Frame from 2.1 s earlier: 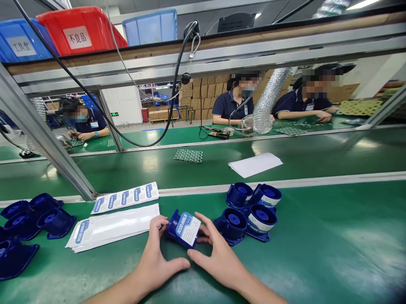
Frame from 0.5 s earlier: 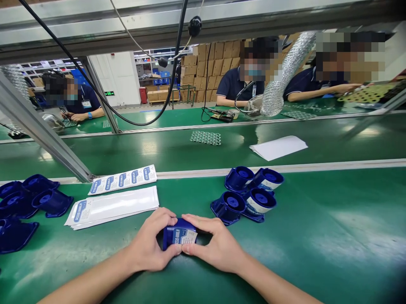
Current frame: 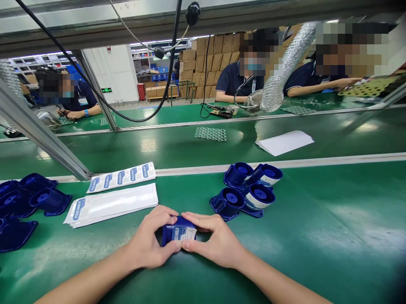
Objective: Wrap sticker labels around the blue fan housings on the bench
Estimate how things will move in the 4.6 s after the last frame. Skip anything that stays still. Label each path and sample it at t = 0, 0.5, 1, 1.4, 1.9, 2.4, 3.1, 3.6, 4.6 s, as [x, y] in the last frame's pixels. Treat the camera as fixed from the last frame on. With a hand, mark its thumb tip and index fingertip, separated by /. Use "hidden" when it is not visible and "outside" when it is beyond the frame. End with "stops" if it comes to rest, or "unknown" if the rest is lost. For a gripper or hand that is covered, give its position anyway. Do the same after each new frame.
blue fan housing with label: [180, 233] [180, 234] [180, 233] [179, 234] [179, 237] [180, 241] [181, 241] [180, 245] [180, 245]
left hand: [181, 243]/[179, 224] [183, 245]/[177, 229] [183, 245]/[176, 227] [183, 248]/[176, 222] [183, 244]/[176, 227] [184, 239]/[177, 229] [177, 222]/[174, 223] [178, 228]/[176, 227] [177, 230]/[174, 217]
right hand: [182, 246]/[179, 214] [183, 250]/[180, 216] [184, 251]/[180, 216] [184, 253]/[180, 218] [184, 249]/[179, 225] [185, 243]/[185, 238] [180, 257]/[178, 234] [176, 251]/[183, 239] [171, 260]/[166, 247]

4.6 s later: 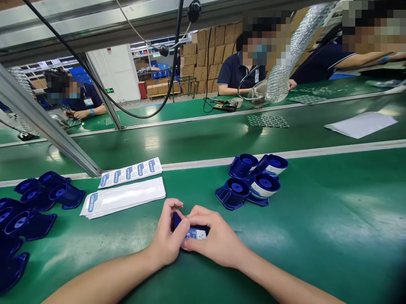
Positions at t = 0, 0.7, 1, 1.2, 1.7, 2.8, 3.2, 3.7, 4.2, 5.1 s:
blue fan housing with label: [189, 231] [191, 235] [189, 237] [184, 228] [189, 215] [182, 217] [182, 215] [187, 218] [186, 219] [198, 198]
left hand: [186, 218]/[182, 207] [187, 217]/[182, 204] [183, 217]/[182, 202] [162, 199]/[174, 193] [175, 215]/[177, 193] [187, 215]/[175, 194] [194, 233]/[171, 188] [177, 211]/[175, 189] [189, 221]/[172, 190] [188, 214]/[189, 197]
right hand: [181, 245]/[176, 233] [191, 230]/[189, 223] [198, 227]/[186, 218] [191, 215]/[179, 208] [203, 216]/[189, 189] [190, 218]/[190, 201] [189, 215]/[189, 199] [196, 214]/[184, 195] [190, 218]/[185, 198] [197, 207]/[202, 183]

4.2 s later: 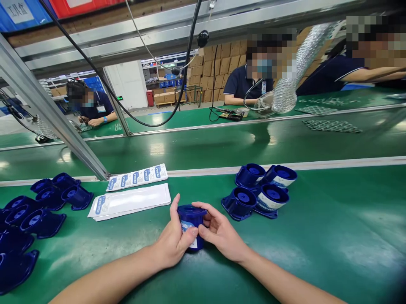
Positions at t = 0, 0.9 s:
blue fan housing with label: [191, 226] [204, 206]
left hand: [194, 228]/[178, 196] [194, 221]/[195, 205]
right hand: [196, 226]/[191, 206] [203, 215]/[208, 191]

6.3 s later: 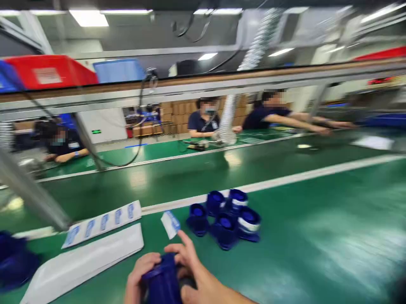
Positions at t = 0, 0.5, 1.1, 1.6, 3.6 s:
blue fan housing: [162, 281] [159, 283] [165, 290] [162, 279] [166, 280]
blue and white sticker label: [171, 224] [165, 225] [163, 229] [162, 233] [176, 212]
right hand: outside/[168, 232] [173, 290]/[172, 232] [163, 280]/[169, 237] outside/[169, 240] [185, 238]/[180, 221]

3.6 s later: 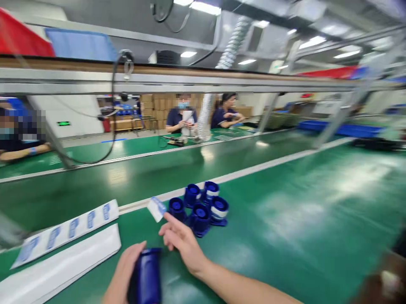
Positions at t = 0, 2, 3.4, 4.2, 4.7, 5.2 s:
blue fan housing: [146, 277] [161, 264] [141, 292] [131, 259] stops
blue and white sticker label: [157, 209] [156, 222] [148, 218] [151, 249] [150, 256] [149, 260]
left hand: outside/[145, 244] [161, 162]/[159, 161] outside/[130, 265] [136, 281]/[130, 238] [139, 280]/[133, 238] [140, 279]/[132, 238]
right hand: [165, 234]/[161, 217] [166, 229]/[157, 221] [151, 300]/[154, 227] [154, 246]/[161, 251] [154, 249]/[161, 257] [153, 254]/[161, 262]

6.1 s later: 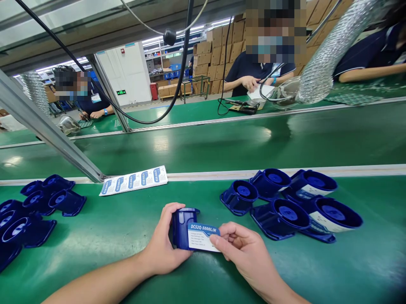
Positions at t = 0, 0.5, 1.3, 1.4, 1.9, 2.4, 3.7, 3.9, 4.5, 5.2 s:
blue fan housing: [185, 228] [185, 228] [184, 228] [184, 229] [185, 228] [186, 229] [196, 239] [196, 240] [200, 249] [197, 220]
blue and white sticker label: [204, 237] [204, 237] [204, 236] [204, 235] [203, 235] [204, 236] [207, 244] [207, 245] [212, 257] [206, 206]
left hand: [192, 248]/[185, 209] [192, 248]/[186, 209] [192, 248]/[185, 209] [191, 250]/[185, 209] [192, 249]/[186, 208] [192, 249]/[186, 209] [198, 254]/[194, 222] [196, 254]/[192, 222] [199, 258]/[201, 227] [189, 231]/[170, 200]
right hand: [209, 234]/[217, 242] [210, 234]/[217, 243] [209, 233]/[216, 242] [209, 233]/[215, 240] [208, 232]/[216, 241] [208, 232]/[217, 242] [195, 247]/[198, 216] [192, 255]/[198, 215] [198, 241]/[209, 229] [201, 230]/[216, 192]

